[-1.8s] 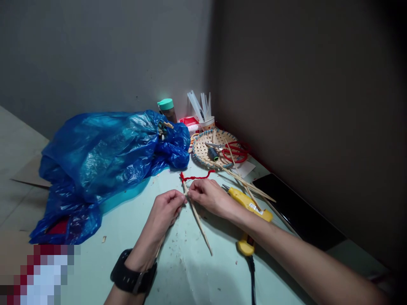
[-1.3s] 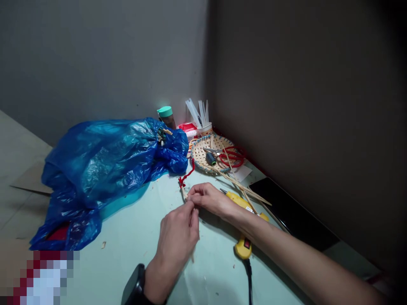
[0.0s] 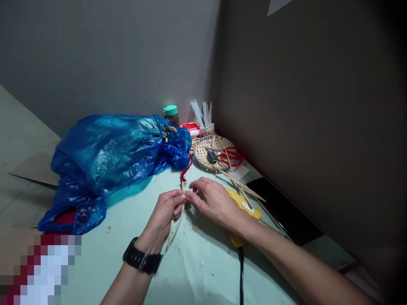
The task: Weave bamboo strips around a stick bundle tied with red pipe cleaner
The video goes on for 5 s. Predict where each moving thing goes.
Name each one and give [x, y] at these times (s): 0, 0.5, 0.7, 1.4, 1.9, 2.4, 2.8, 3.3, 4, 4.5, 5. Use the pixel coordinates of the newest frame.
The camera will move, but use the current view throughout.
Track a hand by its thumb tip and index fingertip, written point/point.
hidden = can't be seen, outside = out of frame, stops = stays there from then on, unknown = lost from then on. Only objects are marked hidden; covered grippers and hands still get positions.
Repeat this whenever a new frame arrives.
long bamboo strip: [244, 187] [244, 187] [244, 187] [244, 187] [244, 187] [244, 187] hidden hidden [236, 195] [237, 191] [236, 176]
right hand: [187, 196]/[192, 199] [189, 191]/[193, 201] [191, 192]/[192, 202] [191, 195]/[188, 202] [195, 216]/[191, 213] [207, 182]/[209, 188] [226, 169]/[227, 169] [226, 163]/[223, 164] [224, 157]/[223, 159] [230, 152]/[225, 148] [228, 141]/[222, 143]

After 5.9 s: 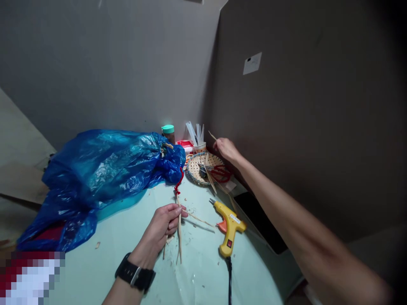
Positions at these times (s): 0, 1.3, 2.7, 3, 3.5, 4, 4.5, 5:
long bamboo strip: [221, 146] [204, 213] [200, 215] [195, 204] [198, 212] [218, 248] [218, 249] [218, 254]
right hand: [214, 140]/[212, 148] [189, 210]/[192, 216] [192, 213]/[190, 213] [199, 207]/[194, 205] [203, 194]/[201, 195] [190, 211]/[190, 214] [190, 211]/[188, 212] [189, 210]/[188, 217]

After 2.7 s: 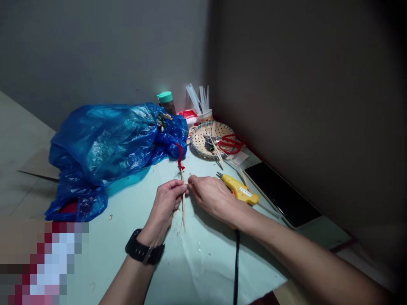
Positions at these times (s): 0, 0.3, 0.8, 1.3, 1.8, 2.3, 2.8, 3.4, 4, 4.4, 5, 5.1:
long bamboo strip: [203, 191] [198, 179] [204, 188] [228, 226] [228, 227] [227, 231] [218, 228] [213, 230] [207, 227] [213, 228] stops
left hand: [191, 186]/[186, 187] [189, 185]/[185, 185] [191, 187]/[186, 185] [189, 188]/[187, 186] [190, 185]/[187, 187] [190, 187]/[187, 189] [187, 188]/[187, 192] [188, 187]/[191, 192] [185, 185]/[187, 190] [193, 203]/[196, 191] [197, 188]/[194, 190] [197, 190]/[196, 192]
right hand: [196, 188]/[194, 189] [203, 182]/[199, 180] [207, 168]/[205, 169] [194, 186]/[194, 190] [194, 187]/[192, 187] [193, 186]/[192, 192] [190, 186]/[192, 195] [192, 187]/[187, 185] [191, 186]/[187, 181] [194, 188]/[189, 186] [192, 184]/[192, 181] [192, 184]/[193, 182]

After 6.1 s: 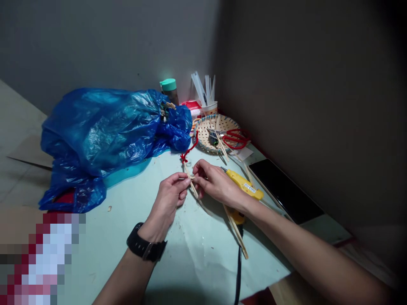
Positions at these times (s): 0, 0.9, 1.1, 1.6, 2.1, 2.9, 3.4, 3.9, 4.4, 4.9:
long bamboo strip: [231, 220] [218, 236] [206, 239] [189, 238] [192, 246] [179, 201] [161, 238] [167, 247] [172, 246] [199, 238]
right hand: [195, 178]/[195, 177] [193, 182]/[199, 194] [194, 191]/[194, 192] [191, 181]/[190, 184] [194, 183]/[194, 188] [194, 182]/[194, 185] [201, 184]/[204, 190] [190, 195]/[191, 196] [188, 183]/[189, 188] [194, 185]/[196, 198]

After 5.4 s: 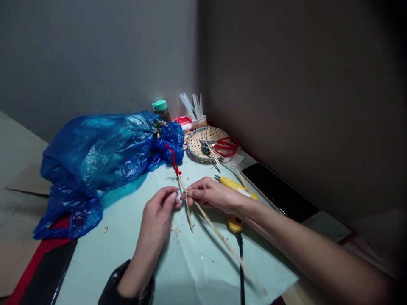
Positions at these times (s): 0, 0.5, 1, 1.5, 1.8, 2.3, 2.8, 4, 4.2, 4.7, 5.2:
long bamboo strip: [223, 239] [210, 245] [211, 245] [214, 247] [216, 246] [225, 244] [227, 237] [224, 236] [221, 236] [217, 225] [218, 228]
long bamboo strip: [238, 175] [238, 175] [238, 175] [238, 175] [238, 175] [238, 175] [238, 175] [238, 175] [238, 175] [237, 167] [233, 170]
left hand: [183, 194]/[183, 193] [191, 197]/[188, 198] [189, 197]/[186, 206] [187, 198]/[186, 205] [187, 197]/[186, 200] [190, 200]/[189, 200] [185, 200]/[186, 209] [192, 199]/[188, 198] [191, 199]/[187, 199] [188, 198]/[187, 196] [188, 199]/[188, 196]
right hand: [185, 195]/[189, 206] [191, 199]/[194, 209] [196, 198]/[202, 206] [191, 207]/[195, 213] [191, 207]/[191, 212] [183, 197]/[191, 210] [188, 197]/[198, 206] [191, 200]/[190, 205] [191, 202]/[193, 204] [221, 161]/[221, 158] [228, 156]/[226, 155]

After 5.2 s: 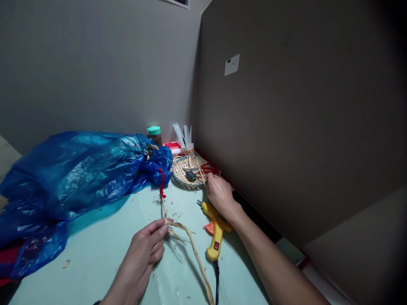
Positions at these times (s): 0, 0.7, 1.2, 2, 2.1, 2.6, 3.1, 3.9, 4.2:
long bamboo strip: [197, 256] [196, 274] [203, 283] [199, 274] [198, 271] [189, 243] [176, 262] [148, 299] [147, 301]
long bamboo strip: [215, 197] [217, 266] [217, 286] [206, 284] [206, 286] [215, 280] [211, 275] [221, 275] [221, 276]
left hand: [172, 223]/[171, 221] [170, 222]/[173, 219] [171, 222]/[175, 219] [171, 222]/[174, 219] [171, 223]/[173, 220] [173, 224]/[173, 225] [172, 225]/[174, 230] [172, 229]/[171, 228] [168, 228]/[164, 220]
right hand: [211, 183]/[209, 182] [191, 235]/[193, 241] [191, 246]/[187, 246] [181, 238]/[187, 233] [181, 236]/[184, 232] [178, 232]/[181, 244] [177, 255]/[175, 260] [168, 228]/[167, 238] [167, 228]/[168, 238]

